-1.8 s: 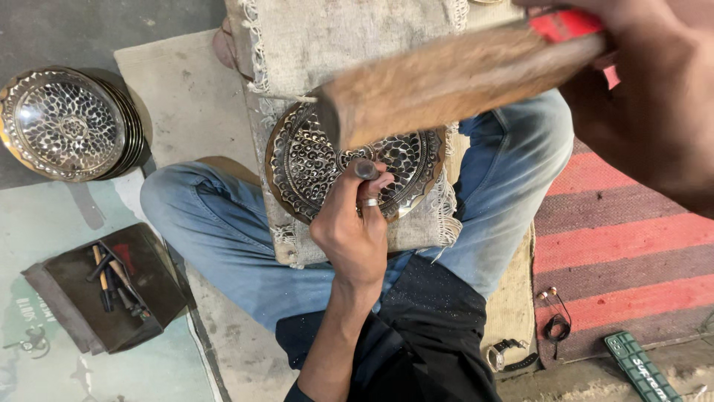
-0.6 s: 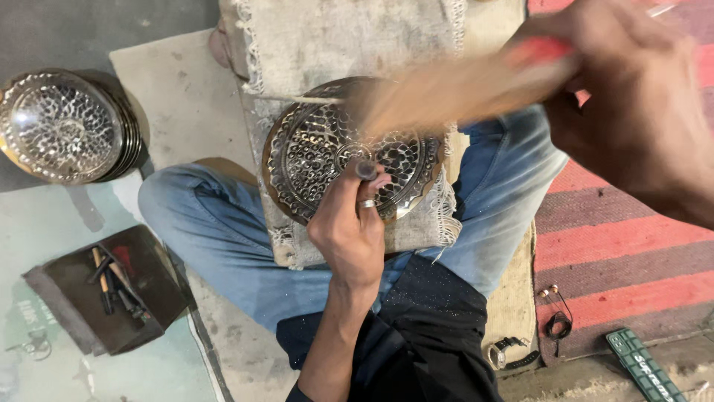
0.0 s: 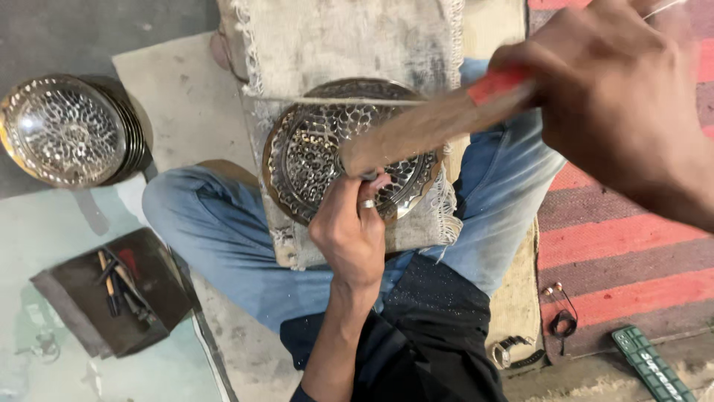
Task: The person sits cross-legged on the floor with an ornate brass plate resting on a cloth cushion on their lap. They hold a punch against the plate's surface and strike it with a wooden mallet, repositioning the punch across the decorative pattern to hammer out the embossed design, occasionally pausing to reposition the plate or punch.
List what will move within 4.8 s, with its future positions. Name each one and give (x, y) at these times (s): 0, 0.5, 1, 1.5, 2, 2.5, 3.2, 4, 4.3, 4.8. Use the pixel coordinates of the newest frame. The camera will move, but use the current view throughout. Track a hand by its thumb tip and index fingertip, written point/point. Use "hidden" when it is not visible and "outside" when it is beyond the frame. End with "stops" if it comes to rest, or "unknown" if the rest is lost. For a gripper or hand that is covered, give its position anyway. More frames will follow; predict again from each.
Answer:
wooden mallet with red tape: (452, 115) (477, 95) (612, 26) (475, 109) (476, 107) (496, 68) (458, 112) (478, 99) (452, 118) (499, 74)
metal punch: (368, 178) (365, 172) (373, 169) (375, 171) (375, 178) (371, 172) (373, 177) (375, 173) (378, 175) (356, 196)
left hand: (360, 190)/(367, 164) (362, 195)/(368, 160) (384, 179)/(378, 155) (375, 187)/(377, 160) (376, 186)/(378, 162) (375, 186)/(378, 166) (374, 187)/(379, 172) (370, 192)/(379, 165) (369, 196)/(376, 164) (363, 191)/(369, 174)
right hand: (525, 88)/(506, 64) (530, 94)/(510, 66) (571, 73)/(592, 29) (557, 73)/(540, 50) (571, 58)/(534, 33) (553, 60)/(524, 51) (554, 88)/(530, 60) (534, 97)/(515, 69) (544, 96)/(522, 66) (528, 97)/(530, 63)

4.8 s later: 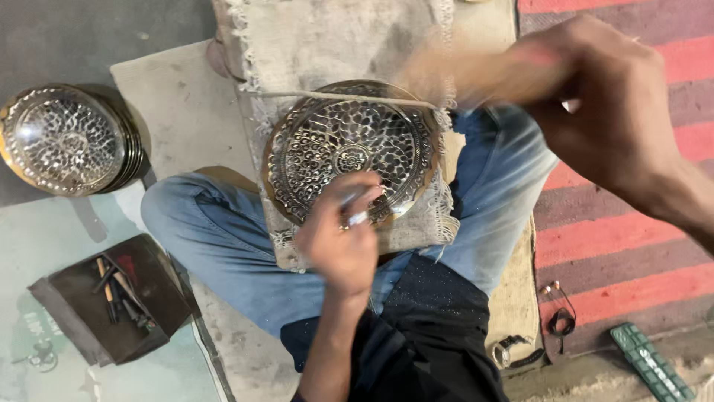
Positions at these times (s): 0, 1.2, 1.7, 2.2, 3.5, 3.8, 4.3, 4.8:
wooden mallet with red tape: (491, 76) (480, 38) (557, 65) (531, 46) (555, 58) (624, 82) (494, 70) (430, 123)
metal punch: (353, 198) (245, 130) (239, 126) (250, 112) (231, 147) (278, 202) (356, 183) (359, 191)
off-white cord: (348, 97) (350, 126) (359, 120) (357, 114) (354, 127) (344, 119) stops
left hand: (360, 193)/(365, 176) (260, 152)/(247, 126) (271, 141)/(255, 118) (272, 136)/(262, 109) (265, 156)/(242, 134) (315, 199)/(295, 184) (364, 195)/(366, 177) (362, 203)/(363, 173)
right hand: (520, 98)/(520, 65) (435, 118)/(453, 79) (473, 138)/(486, 123) (443, 129)/(456, 112) (456, 135)/(476, 118) (549, 109)/(562, 101) (533, 80)/(539, 34) (495, 92)/(456, 52)

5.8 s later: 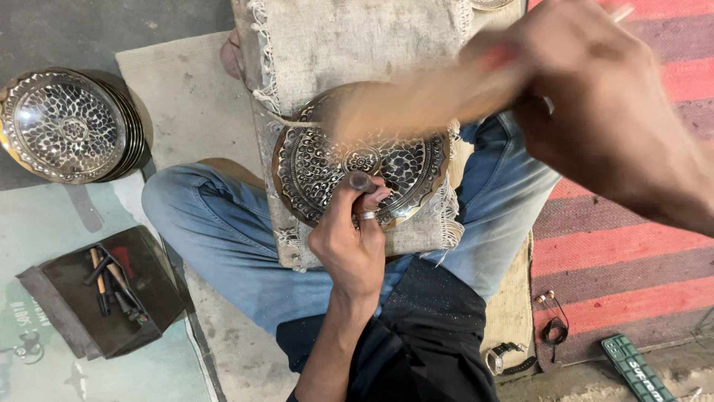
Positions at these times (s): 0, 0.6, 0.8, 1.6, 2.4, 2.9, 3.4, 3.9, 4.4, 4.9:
wooden mallet with red tape: (435, 97) (437, 96) (425, 122) (423, 134) (452, 84) (526, 43) (459, 106) (443, 128) (437, 133) (463, 94)
metal punch: (360, 182) (361, 185) (363, 184) (365, 189) (364, 181) (362, 181) (373, 179) (373, 185) (374, 187) (373, 180)
left hand: (362, 204)/(368, 177) (363, 202)/(367, 180) (363, 202)/(367, 180) (360, 205)/(368, 179) (359, 208)/(367, 177) (376, 189)/(372, 177) (371, 195)/(375, 170) (367, 206)/(375, 176) (367, 200)/(374, 175) (368, 200)/(373, 176)
right hand: (512, 95)/(480, 70) (499, 96)/(476, 79) (503, 107)/(473, 79) (489, 119)/(474, 75) (500, 118)/(476, 83) (506, 106)/(525, 48) (547, 78)/(515, 45) (520, 109)/(498, 74) (500, 116)/(486, 86) (505, 114)/(484, 92)

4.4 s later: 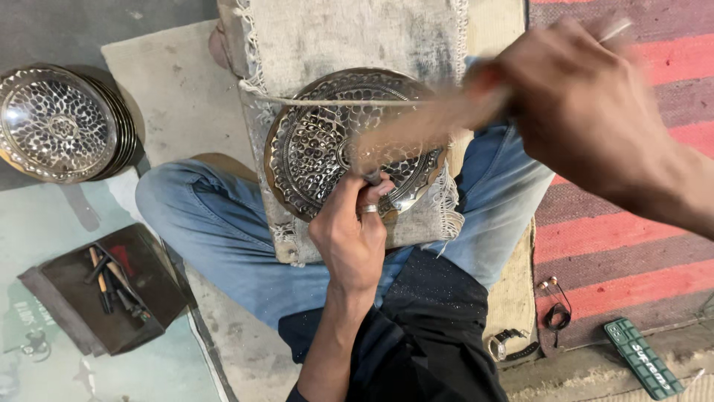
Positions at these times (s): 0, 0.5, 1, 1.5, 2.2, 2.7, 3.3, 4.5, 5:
wooden mallet with red tape: (435, 121) (462, 78) (477, 87) (556, 43) (624, 56) (522, 113) (586, 91) (509, 146) (492, 148)
metal punch: (373, 178) (371, 171) (376, 171) (369, 172) (420, 168) stops
left hand: (366, 191)/(372, 165) (367, 191)/(371, 166) (370, 191)/(376, 168) (366, 191)/(368, 166) (392, 178)/(424, 159) (385, 177)/(415, 157) stops
right hand: (501, 100)/(486, 69) (505, 98)/(484, 76) (502, 103)/(507, 55) (509, 97)/(504, 60) (547, 139)/(572, 90) (534, 129)/(557, 94) (536, 136)/(542, 121) (512, 144)/(524, 136) (521, 157)/(521, 129)

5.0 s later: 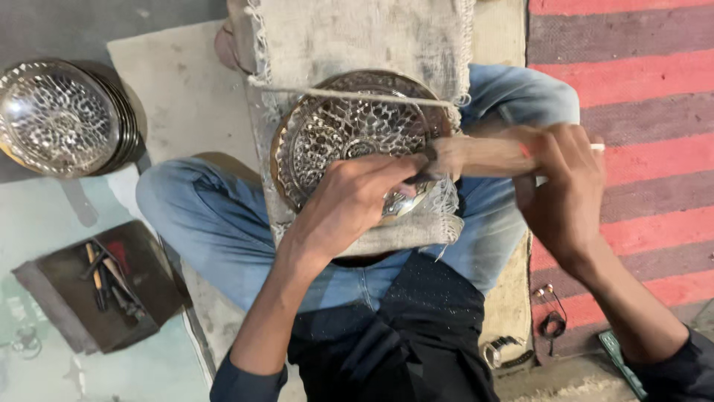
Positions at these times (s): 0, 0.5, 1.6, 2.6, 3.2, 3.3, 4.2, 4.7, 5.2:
wooden mallet with red tape: (491, 155) (647, 68) (389, 91) (374, 141) (386, 154) (379, 135) (643, 46) (474, 121) (523, 91)
metal punch: (422, 171) (306, 184) (344, 203) (342, 202) (347, 207) (343, 199) (404, 162) (397, 170) (394, 164)
left hand: (384, 184)/(419, 159) (349, 187)/(315, 160) (363, 200)/(350, 192) (359, 201)/(348, 190) (357, 204)/(348, 192) (361, 202)/(351, 192) (402, 174)/(406, 151) (386, 184)/(393, 151) (382, 184)/(392, 150)
right hand: (519, 165)/(520, 136) (566, 129)/(600, 79) (496, 61)/(456, 25) (471, 102)/(441, 80) (465, 111)/(440, 77) (470, 108)/(451, 65) (572, 108)/(597, 63) (555, 101)/(535, 57) (538, 111)/(556, 76)

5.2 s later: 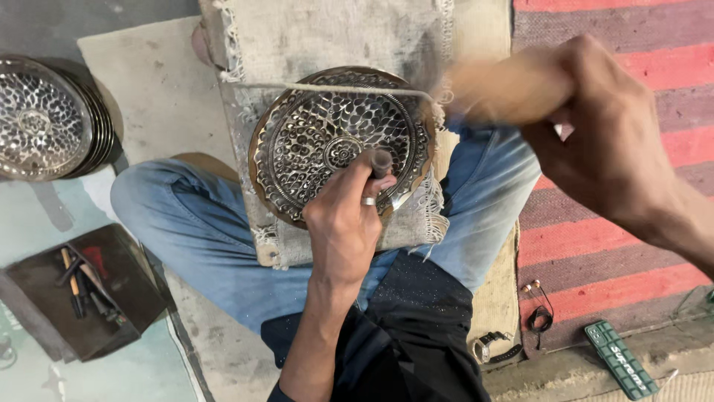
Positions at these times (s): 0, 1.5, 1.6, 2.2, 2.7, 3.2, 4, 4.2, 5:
wooden mallet with red tape: (508, 89) (457, 127) (486, 112) (571, 55) (444, 127) (512, 62) (485, 105) (473, 116) (456, 119)
metal punch: (380, 163) (378, 170) (373, 167) (374, 164) (374, 170) (373, 164) (376, 163) (376, 163) (368, 174)
right hand: (522, 109)/(539, 74) (523, 107)/(521, 82) (525, 101)/(545, 67) (518, 102)/(551, 46) (521, 115)/(511, 87) (508, 123)/(492, 89) (504, 129)/(496, 97) (508, 134)/(494, 94) (534, 127)/(533, 88)

